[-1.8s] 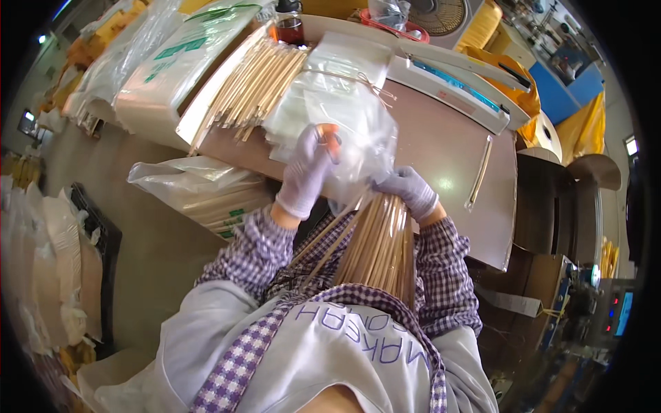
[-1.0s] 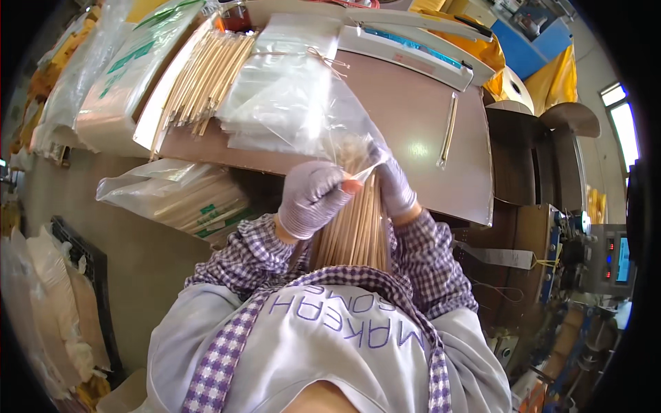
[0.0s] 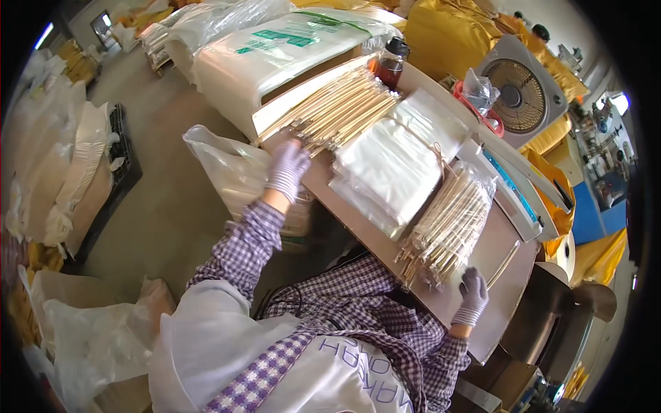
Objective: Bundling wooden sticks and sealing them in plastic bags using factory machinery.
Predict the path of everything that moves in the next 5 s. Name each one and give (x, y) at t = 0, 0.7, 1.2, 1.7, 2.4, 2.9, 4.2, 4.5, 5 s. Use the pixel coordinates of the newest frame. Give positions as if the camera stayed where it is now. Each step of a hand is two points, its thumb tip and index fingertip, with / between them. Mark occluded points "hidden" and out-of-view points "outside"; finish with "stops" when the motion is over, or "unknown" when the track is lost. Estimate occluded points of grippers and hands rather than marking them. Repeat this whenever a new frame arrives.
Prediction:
clear plastic packaging bag: (452, 219) (452, 219) (452, 219) (452, 219) (452, 219) (452, 219) (511, 201) (487, 215) (519, 231)
bundle of wrapped wooden sticks: hidden hidden (506, 315) (507, 295) (472, 287) (424, 323) hidden hidden hidden
left hand: (292, 142)/(291, 140) (299, 106)/(295, 109) (509, 297)/(516, 282) (506, 260)/(506, 239) (485, 282)/(474, 286) (432, 300)/(436, 287) (530, 145)/(525, 136) (530, 160)/(511, 156) (542, 146)/(537, 148)
right hand: (475, 276)/(473, 269) (481, 306)/(480, 298) (521, 303)/(531, 312) (517, 287)/(508, 288) (489, 280)/(482, 276) (468, 292)/(460, 281) (556, 219)/(554, 214) (554, 230)/(547, 223) (585, 241)/(584, 231)

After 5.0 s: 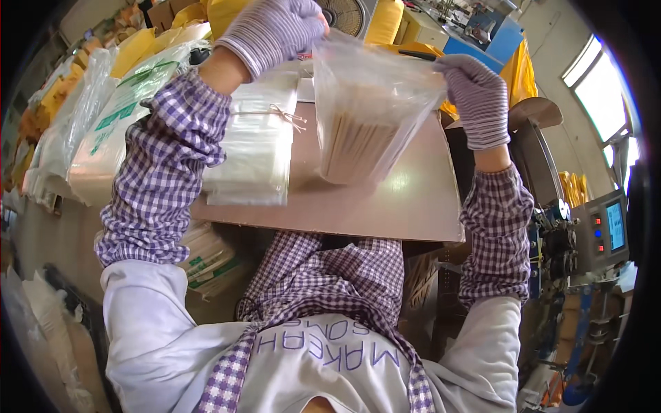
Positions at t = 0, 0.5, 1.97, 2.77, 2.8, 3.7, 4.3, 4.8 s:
clear plastic packaging bag: (367, 114) (363, 123) (360, 127) (364, 130) (361, 132) (155, 177) (166, 264) hidden
large clear sack with green print: (210, 258) (210, 258) (210, 258) (168, 257) (169, 260) (169, 254) (163, 254) (170, 250)
left hand: (322, 32)/(323, 38) (358, 133)/(353, 108) (334, 196)/(308, 176) (106, 252)/(115, 264) (107, 256)/(115, 267) (126, 240)/(131, 252) (118, 270)/(123, 281) (110, 251)/(119, 246)
right hand: (447, 68)/(437, 62) (414, 65)/(406, 61) (407, 99)/(408, 74) (388, 95)/(403, 79) (376, 101)/(389, 86) (176, 182)/(174, 172) (164, 253)/(164, 248) (306, 205)/(306, 188)

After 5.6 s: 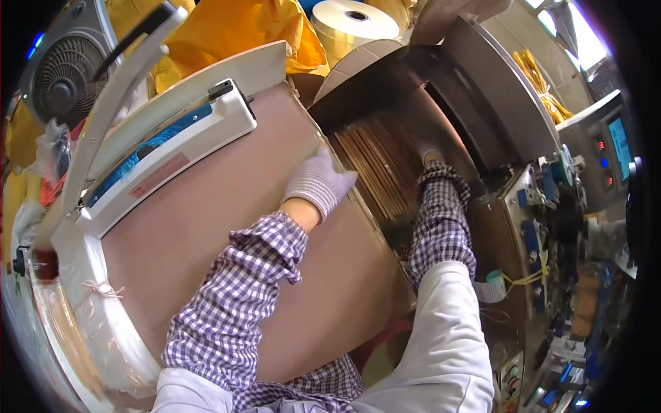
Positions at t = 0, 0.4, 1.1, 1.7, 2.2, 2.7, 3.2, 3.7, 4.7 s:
bundle of wrapped wooden sticks: (377, 168) (309, 161) outside (240, 404) (226, 401) outside (225, 381) (133, 315) (144, 314)
clear plastic packaging bag: hidden hidden hidden (97, 353) (122, 376) (112, 376) (196, 346) (122, 321) (141, 303)
left hand: (309, 166)/(275, 145) (351, 196)/(312, 131) outside/(234, 409) (91, 394)/(98, 389) outside outside (212, 406)/(218, 401) outside (166, 293)/(143, 267)
right hand: (352, 130)/(365, 122) (322, 166)/(297, 101) outside outside outside/(166, 408) outside outside/(219, 398) (177, 388)/(154, 363) (227, 387)/(219, 382)

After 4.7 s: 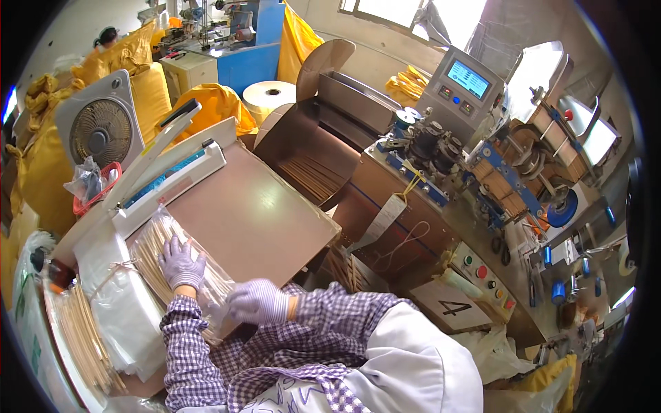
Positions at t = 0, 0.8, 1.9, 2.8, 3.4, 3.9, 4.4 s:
right hand: (237, 309)/(232, 303) (286, 196)/(301, 180) (287, 196)/(300, 185) (286, 196)/(298, 194) stops

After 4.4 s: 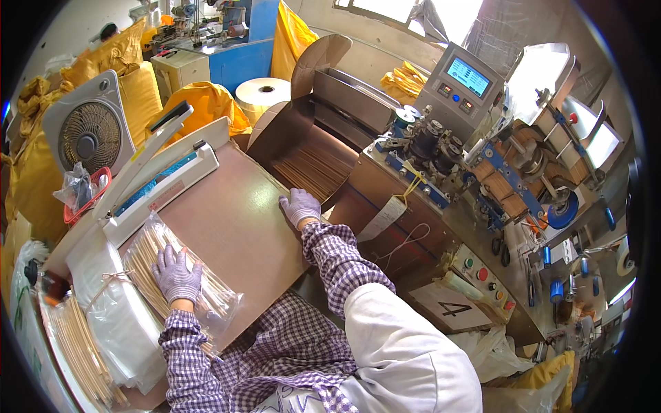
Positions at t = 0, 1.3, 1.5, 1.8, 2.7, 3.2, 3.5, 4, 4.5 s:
bundle of wrapped wooden sticks: (183, 286) (183, 286) (183, 286) (183, 286) (172, 274) hidden hidden hidden hidden
clear plastic packaging bag: (182, 279) (182, 279) (182, 279) (182, 279) (168, 272) (237, 343) (239, 336) (137, 236) (163, 242)
bundle of wrapped wooden sticks: (311, 171) (310, 181) (297, 178) (263, 163) (248, 382) (246, 369) hidden hidden hidden
right hand: (282, 197)/(294, 196) (319, 157)/(333, 145) (293, 167)/(302, 164) (268, 163)/(261, 154) (226, 312)/(214, 320) (301, 378)/(282, 350) (224, 293)/(216, 279) (154, 147)/(163, 147) (162, 143)/(159, 142)

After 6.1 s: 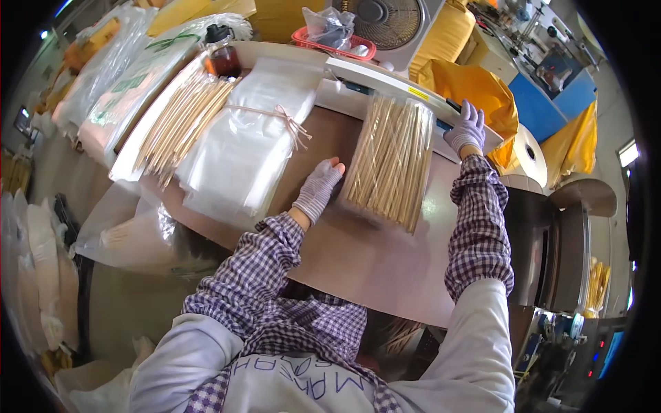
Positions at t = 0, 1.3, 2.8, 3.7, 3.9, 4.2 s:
white and blue heat sealer: (408, 108) (163, 184) hidden hidden hidden hidden
large clear sack with green print: (139, 232) (161, 252) (66, 248) (45, 161) (64, 162) (62, 154)
clear plastic packaging bag: (390, 160) (103, 225) hidden hidden hidden hidden
left hand: (341, 167)/(335, 158) (92, 250)/(97, 264) (43, 278)/(44, 281) (27, 183)/(27, 183) (45, 180)/(45, 181) (48, 147)/(47, 146)
right hand: (453, 129)/(466, 101) (130, 219)/(121, 200) (66, 204)/(64, 204) (49, 134)/(49, 136) (69, 138)/(69, 140) (64, 134)/(64, 135)

